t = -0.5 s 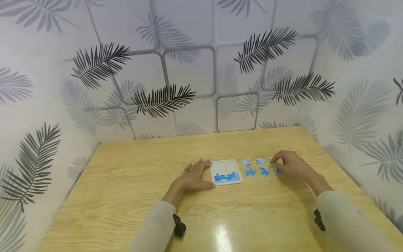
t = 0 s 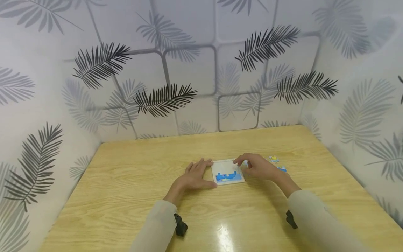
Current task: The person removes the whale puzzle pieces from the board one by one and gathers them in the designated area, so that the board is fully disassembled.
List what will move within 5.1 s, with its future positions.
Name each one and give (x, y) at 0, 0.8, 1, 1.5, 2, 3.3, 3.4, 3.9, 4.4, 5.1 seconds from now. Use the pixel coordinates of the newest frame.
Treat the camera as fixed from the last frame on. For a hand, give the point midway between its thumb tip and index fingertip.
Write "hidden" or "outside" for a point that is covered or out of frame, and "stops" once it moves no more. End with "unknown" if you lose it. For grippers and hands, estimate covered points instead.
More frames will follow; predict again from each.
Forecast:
blue corner puzzle piece: (220, 177) (220, 178) (220, 177) (220, 176) (220, 180) (256, 184) stops
right hand: (236, 163) (220, 174) (219, 174) (219, 174) (221, 177) (254, 179) (254, 179) (227, 174) (227, 175) (229, 170)

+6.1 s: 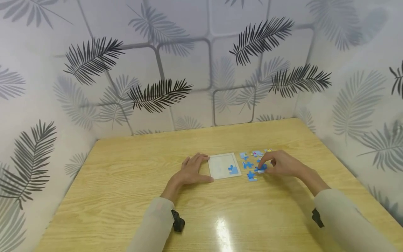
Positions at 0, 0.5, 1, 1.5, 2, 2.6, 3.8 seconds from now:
blue and white edge puzzle piece: (261, 169) (265, 176) stops
light blue corner puzzle piece: (233, 169) (233, 169) (233, 169) (233, 169) (232, 171) (233, 170) (279, 170)
right hand: (258, 167) (262, 173) (263, 173) (248, 164) (229, 169) (230, 169) (274, 167)

